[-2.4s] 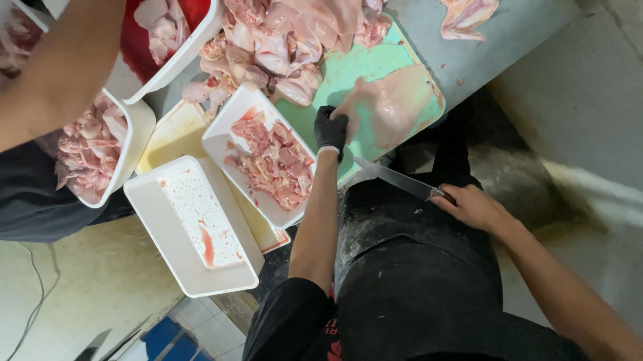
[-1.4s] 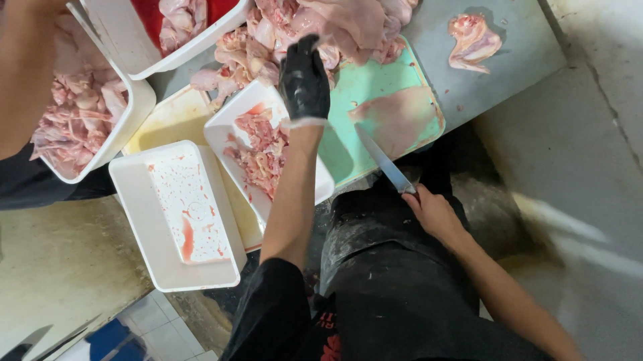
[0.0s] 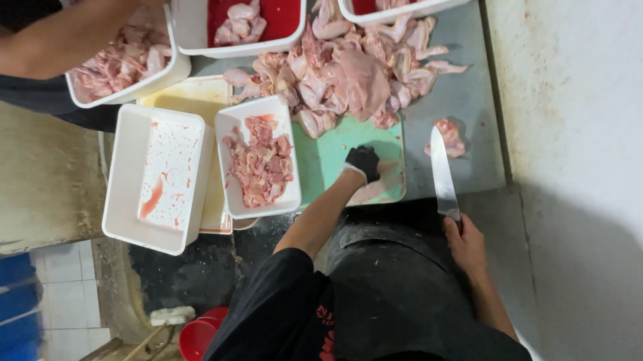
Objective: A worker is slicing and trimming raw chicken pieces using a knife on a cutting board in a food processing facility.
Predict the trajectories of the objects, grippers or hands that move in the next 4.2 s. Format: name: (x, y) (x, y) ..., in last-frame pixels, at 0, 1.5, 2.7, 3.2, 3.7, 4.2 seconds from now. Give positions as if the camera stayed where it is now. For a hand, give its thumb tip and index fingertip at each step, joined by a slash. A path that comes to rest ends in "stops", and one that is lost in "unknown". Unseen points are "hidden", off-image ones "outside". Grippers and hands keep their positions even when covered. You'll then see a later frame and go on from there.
chef's knife with wooden handle: (444, 188) (465, 187) (470, 179) (451, 186) (453, 189) (458, 190)
large pale chicken fillet: (362, 82) (373, 66) (335, 148) (326, 127) (389, 165) (392, 147)
small chicken fillet: hidden hidden (376, 143) (376, 143) (376, 143) (389, 175)
left hand: (382, 173)/(378, 156) (378, 61)/(358, 52) (336, 150)/(321, 141) (323, 129)/(313, 113) (381, 164)/(387, 148) (394, 154)/(387, 140)
right hand: (448, 218)/(448, 226) (481, 218)/(479, 224) (487, 212)/(489, 222) (471, 216)/(478, 223) (475, 220)/(478, 227) (479, 219)/(485, 227)

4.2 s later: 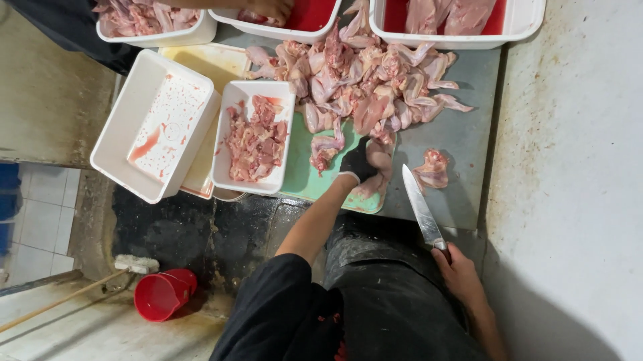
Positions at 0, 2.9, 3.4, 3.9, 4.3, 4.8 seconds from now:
chef's knife with wooden handle: (425, 218) (455, 38) (439, 48) (426, 56) (455, 196) (477, 223)
raw chicken wing: (325, 148) (325, 148) (332, 144) (339, 140) (348, 126) hidden
left hand: (379, 168)/(378, 153) (354, 176)/(359, 163) (322, 177)/(328, 159) (338, 153)/(333, 126) (342, 143)/(347, 127) (345, 67)/(360, 49)
right hand: (435, 250)/(439, 260) (429, 208)/(392, 136) unknown

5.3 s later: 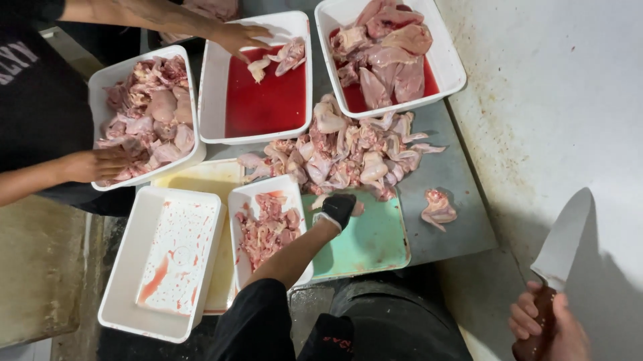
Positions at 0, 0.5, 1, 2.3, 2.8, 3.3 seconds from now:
chef's knife with wooden handle: (556, 261) (541, 242) (519, 215) hidden hidden (454, 219)
thick pointed chicken breast: (375, 88) (375, 88) (375, 88) (366, 77) (364, 79) (347, 155)
left hand: (358, 201)/(351, 203) (437, 210)/(436, 185) (455, 220)/(447, 210) (381, 89)/(365, 72) (366, 70)/(357, 66) (359, 157)/(346, 158)
right hand: (556, 288)/(531, 284) (559, 291)/(523, 270) (535, 247)/(511, 251) unknown

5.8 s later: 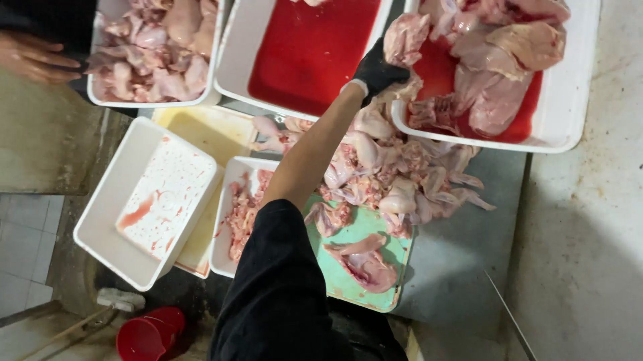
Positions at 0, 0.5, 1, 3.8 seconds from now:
bony chicken chunk: (406, 40) (236, 78) (176, 47) hidden
pale skin-on chicken piece: (445, 18) (445, 18) (445, 18) (431, 43)
left hand: (406, 73)/(397, 40) (254, 94)/(248, 92) (200, 73)/(176, 69) (438, 60)/(447, 46)

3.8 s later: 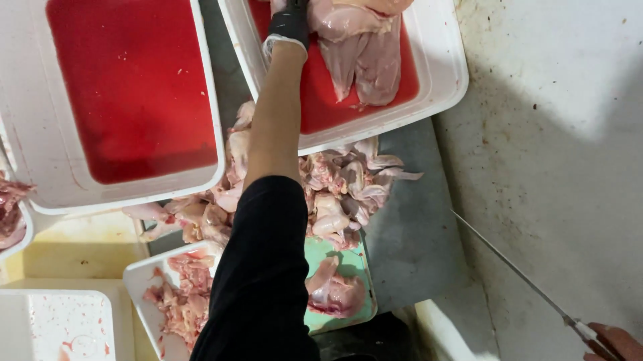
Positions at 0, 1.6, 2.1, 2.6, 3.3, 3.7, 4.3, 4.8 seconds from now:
chef's knife with wooden handle: (543, 296) hidden hidden (465, 257) (359, 295) (381, 333) outside (388, 314)
thick pointed chicken breast: (336, 290) (336, 290) (347, 279) (344, 269) (350, 271) (353, 274) (310, 274) (310, 274)
pale skin-on chicken piece: (286, 8) (273, 187) hidden hidden hidden hidden hidden hidden
narrow chicken breast strip: hidden hidden hidden hidden hidden hidden (301, 298) (361, 280)
left hand: (303, 25)/(305, 6) (270, 193)/(254, 173) (338, 279)/(324, 248) (317, 290)/(317, 270) (343, 293)/(346, 287) (352, 308)/(354, 292) (292, 297)/(279, 270) (362, 289)/(356, 275)

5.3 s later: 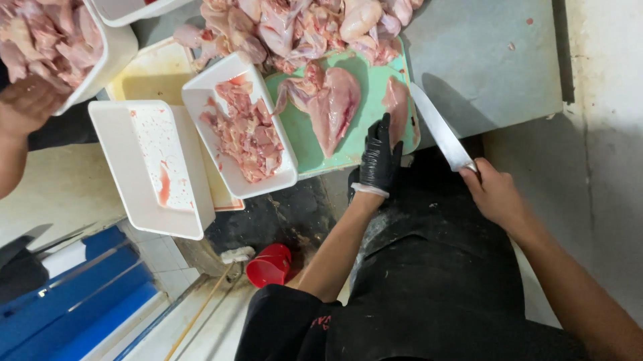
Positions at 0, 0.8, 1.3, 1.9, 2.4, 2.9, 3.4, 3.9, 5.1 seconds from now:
chef's knife with wooden handle: (447, 140) (420, 134) (429, 155) (478, 159) (471, 150) (464, 141) (456, 155) (458, 152) (473, 149)
thick pointed chicken breast: (335, 107) (335, 107) (335, 107) (335, 107) (335, 107) (337, 101) (387, 109) (394, 79) (386, 82)
narrow chicken breast strip: (397, 108) (395, 101) (397, 101) (405, 114) outside hidden hidden hidden hidden
left hand: (400, 142)/(383, 111) (410, 113)/(385, 88) (410, 114)/(387, 87) (403, 118)/(400, 98) outside (348, 75)/(339, 54) (395, 119)/(368, 88) (389, 103)/(389, 89) (389, 123)/(397, 100)
right hand: (458, 172)/(468, 174) (429, 159)/(433, 175) (445, 177)/(450, 176) (500, 193)/(499, 199) unknown

